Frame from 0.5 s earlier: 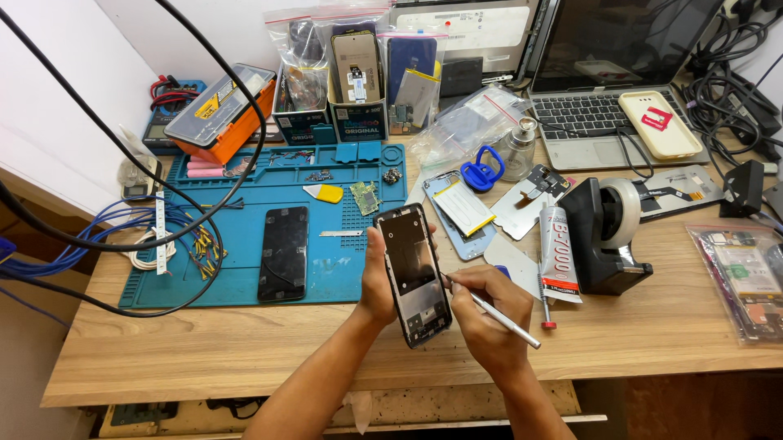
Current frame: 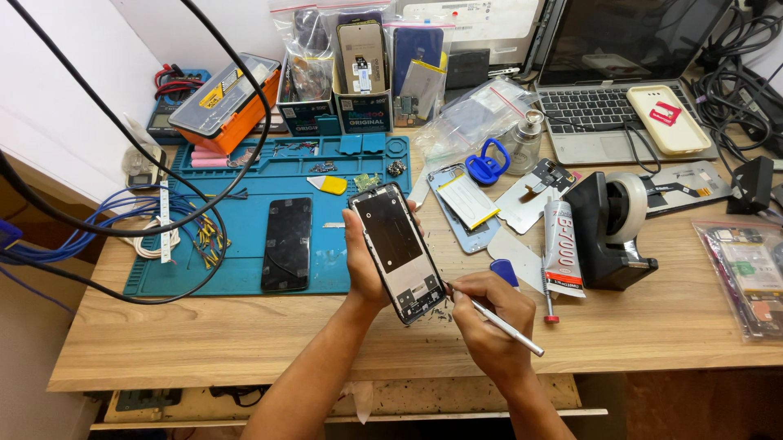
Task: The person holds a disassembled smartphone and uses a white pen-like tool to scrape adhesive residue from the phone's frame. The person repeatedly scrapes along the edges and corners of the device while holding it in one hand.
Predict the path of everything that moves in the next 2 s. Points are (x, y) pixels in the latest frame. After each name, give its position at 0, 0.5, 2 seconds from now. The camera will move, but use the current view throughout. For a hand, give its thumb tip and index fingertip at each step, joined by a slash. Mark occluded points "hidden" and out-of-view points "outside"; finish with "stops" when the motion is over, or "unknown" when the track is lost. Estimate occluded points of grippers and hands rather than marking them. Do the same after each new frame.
disassembled smartphone frame: (398, 253) (392, 252) (438, 263)
white pen-like scraping tool: (499, 321) (503, 328) (524, 346)
left hand: (346, 218)/(413, 212) (337, 218)/(407, 213) (391, 220)/(457, 227)
right hand: (462, 301)/(454, 297) (464, 304)/(457, 302) (489, 313)/(494, 305)

